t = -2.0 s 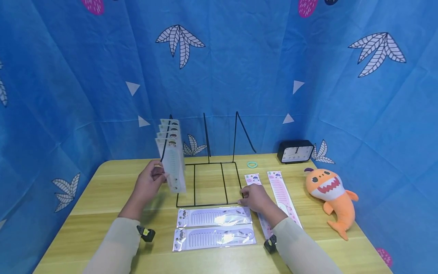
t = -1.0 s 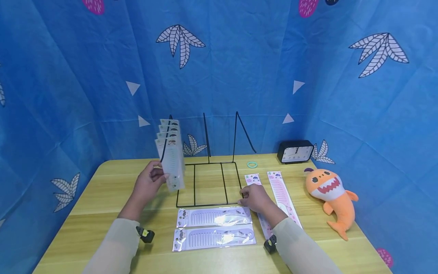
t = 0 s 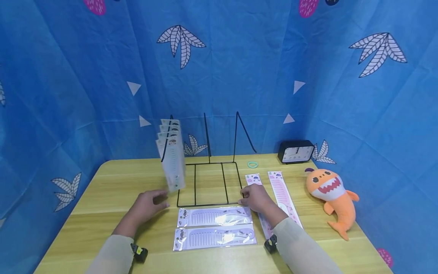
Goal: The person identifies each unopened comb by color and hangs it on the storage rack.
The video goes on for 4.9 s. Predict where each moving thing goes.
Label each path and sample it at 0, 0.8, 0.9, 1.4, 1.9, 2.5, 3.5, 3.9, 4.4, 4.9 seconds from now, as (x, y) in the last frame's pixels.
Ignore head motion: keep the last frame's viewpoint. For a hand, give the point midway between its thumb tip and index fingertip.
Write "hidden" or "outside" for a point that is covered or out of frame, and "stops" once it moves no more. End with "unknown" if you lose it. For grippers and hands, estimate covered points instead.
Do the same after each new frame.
left hand: (171, 197) (182, 200) stops
right hand: (240, 196) (242, 200) (241, 198) (242, 200) (242, 200) (240, 196) (266, 200) (287, 205) (290, 207) (291, 210)

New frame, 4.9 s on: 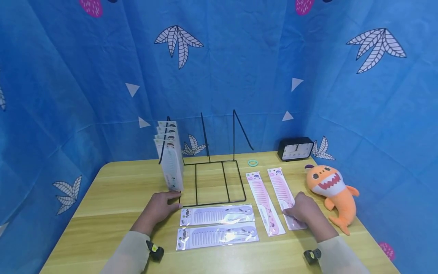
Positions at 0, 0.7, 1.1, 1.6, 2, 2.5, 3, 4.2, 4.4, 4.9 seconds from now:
packaged pink comb: (284, 196) (285, 186) (282, 168) (236, 184) (216, 184) (212, 180) (210, 176) (206, 144) stops
right hand: (292, 207) (293, 190) (282, 181) (245, 195) (227, 195) (223, 191) (221, 186) (217, 154) stops

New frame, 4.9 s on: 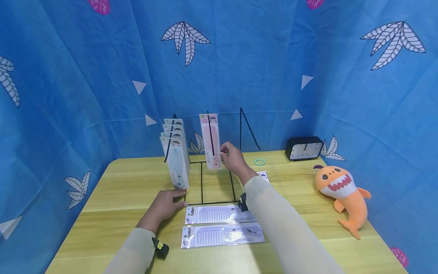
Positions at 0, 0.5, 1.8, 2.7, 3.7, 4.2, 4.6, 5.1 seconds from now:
packaged pink comb: (264, 176) (264, 176) (268, 196) (270, 199) (276, 196) (280, 172) (275, 174) (239, 183)
right hand: (222, 151) (221, 151) (271, 193) (280, 201) (285, 194) (286, 180) (279, 182) (248, 191)

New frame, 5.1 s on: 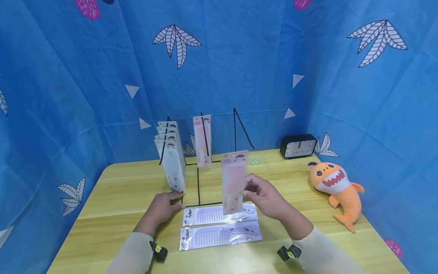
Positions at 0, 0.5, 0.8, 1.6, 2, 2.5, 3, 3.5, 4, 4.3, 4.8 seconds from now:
packaged pink comb: (234, 183) (214, 185) (213, 183) (209, 165) (207, 156) (206, 150) stops
right hand: (243, 190) (227, 193) (225, 191) (221, 173) (218, 162) (216, 157) (216, 154) (217, 153) (227, 184) (240, 207) (247, 230)

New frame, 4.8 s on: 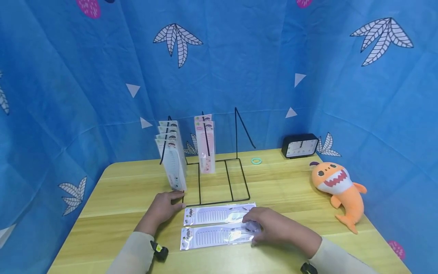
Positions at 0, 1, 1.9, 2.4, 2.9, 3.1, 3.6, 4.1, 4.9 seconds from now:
packaged lavender comb: (221, 235) (221, 240) (218, 235) (250, 178) (253, 176) (253, 174) (246, 157) (240, 144) (239, 141)
right hand: (248, 230) (246, 236) (249, 219) (262, 196) (264, 196) (263, 194) (256, 176) (250, 162) (248, 156)

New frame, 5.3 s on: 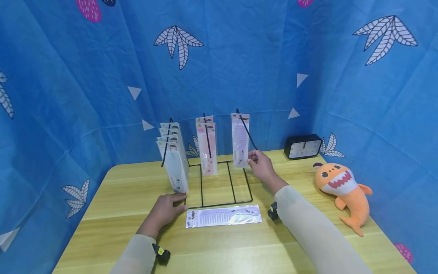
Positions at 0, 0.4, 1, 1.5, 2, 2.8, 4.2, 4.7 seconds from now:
packaged lavender comb: (224, 216) (224, 216) (223, 216) (225, 224) (225, 225) (227, 232) (255, 175) (249, 162)
right hand: (249, 157) (249, 168) (246, 213) (246, 221) (245, 223) (244, 219) (266, 192) (258, 178)

